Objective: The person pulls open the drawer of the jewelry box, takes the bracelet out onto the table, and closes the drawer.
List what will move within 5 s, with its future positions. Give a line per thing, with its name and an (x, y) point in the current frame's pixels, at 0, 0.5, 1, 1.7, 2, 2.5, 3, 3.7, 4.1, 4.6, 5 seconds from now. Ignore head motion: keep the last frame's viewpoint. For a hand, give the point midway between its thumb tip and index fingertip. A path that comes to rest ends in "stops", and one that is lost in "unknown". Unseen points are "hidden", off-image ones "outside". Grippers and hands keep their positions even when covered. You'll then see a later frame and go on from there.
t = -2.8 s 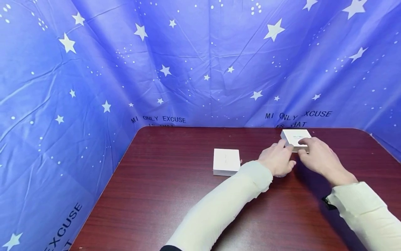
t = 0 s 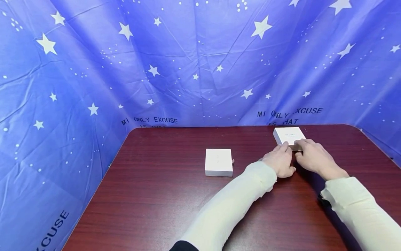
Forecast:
white jewelry box with script lettering: (290, 138) (293, 139) (294, 142) (296, 144) (297, 146) (299, 148) (299, 150) (300, 152) (301, 154) (302, 156) (302, 157)
left hand: (299, 160) (300, 163) (302, 165) (305, 170) (305, 172) (307, 174) (308, 176) (308, 180) (309, 184) (309, 187) (308, 189)

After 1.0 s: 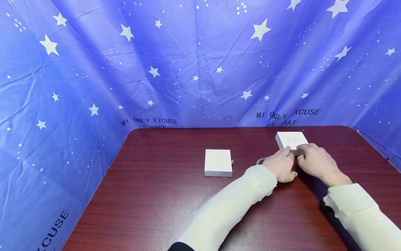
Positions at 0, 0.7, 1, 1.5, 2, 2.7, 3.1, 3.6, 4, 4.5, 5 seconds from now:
white jewelry box with script lettering: (293, 142) (294, 145) (295, 146) (297, 149) (298, 150) (299, 153) (300, 154) (300, 157) (300, 158) (301, 159) (302, 162)
left hand: (300, 166) (303, 171) (303, 172) (305, 174) (306, 177) (306, 180) (307, 184) (307, 187) (307, 189) (308, 191) (309, 194)

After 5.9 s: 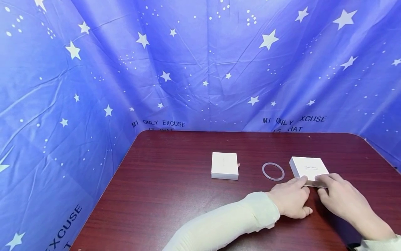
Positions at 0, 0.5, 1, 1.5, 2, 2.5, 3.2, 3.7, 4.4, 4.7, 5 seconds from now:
white jewelry box with script lettering: (310, 170) (310, 172) (311, 174) (312, 176) (311, 177) (312, 177) (312, 177) (312, 178) (312, 181) stops
left hand: (315, 204) (315, 207) (317, 208) (317, 211) (316, 203) (313, 182) (312, 178) (312, 180) (312, 184) (312, 186) (311, 187)
right hand: (325, 186) (326, 187) (326, 190) (327, 191) (329, 190) (333, 185) (334, 186) stops

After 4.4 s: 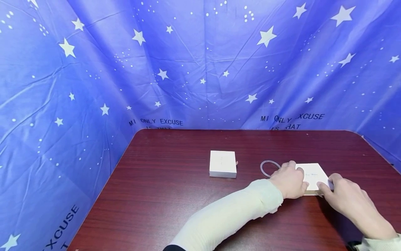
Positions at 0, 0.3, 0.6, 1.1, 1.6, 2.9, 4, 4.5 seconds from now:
white jewelry box with script lettering: (310, 178) (309, 179) (310, 181) (309, 182) (309, 185) (307, 188) (305, 192) (303, 194)
left hand: (309, 181) (309, 183) (309, 185) (309, 187) (308, 191) (305, 195) (301, 194) (298, 193)
right hand: (332, 185) (332, 185) (332, 186) (331, 187) (329, 188) (325, 188) (322, 190) (320, 191)

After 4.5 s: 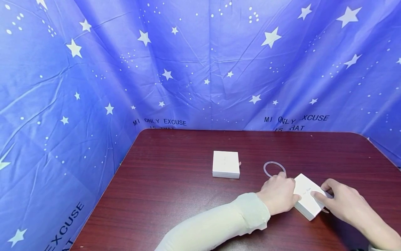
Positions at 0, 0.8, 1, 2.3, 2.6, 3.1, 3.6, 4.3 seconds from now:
white jewelry box with script lettering: (307, 196) (304, 197) (303, 198) (297, 199) (295, 199) (291, 199) (288, 198) (285, 198)
left hand: (302, 195) (298, 197) (296, 197) (292, 199) (290, 199) (286, 200) (283, 200) (280, 201)
right hand: (324, 193) (320, 195) (318, 195) (309, 195) (307, 195) (305, 194) (301, 195) (297, 194)

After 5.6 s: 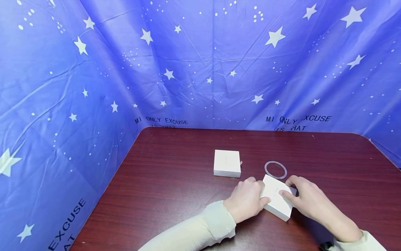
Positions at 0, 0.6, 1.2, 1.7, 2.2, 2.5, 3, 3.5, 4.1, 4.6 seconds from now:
white jewelry box with script lettering: (277, 197) (274, 197) (271, 196) (269, 197) (265, 197) (264, 197) (262, 197) (259, 197) (256, 196) (254, 196)
left hand: (272, 196) (268, 196) (265, 195) (263, 196) (261, 198) (259, 198) (257, 199) (255, 199) (251, 200) (249, 201)
right hand: (289, 192) (286, 192) (282, 191) (279, 190) (277, 189) (275, 189) (273, 189) (270, 189) (266, 188) (265, 183)

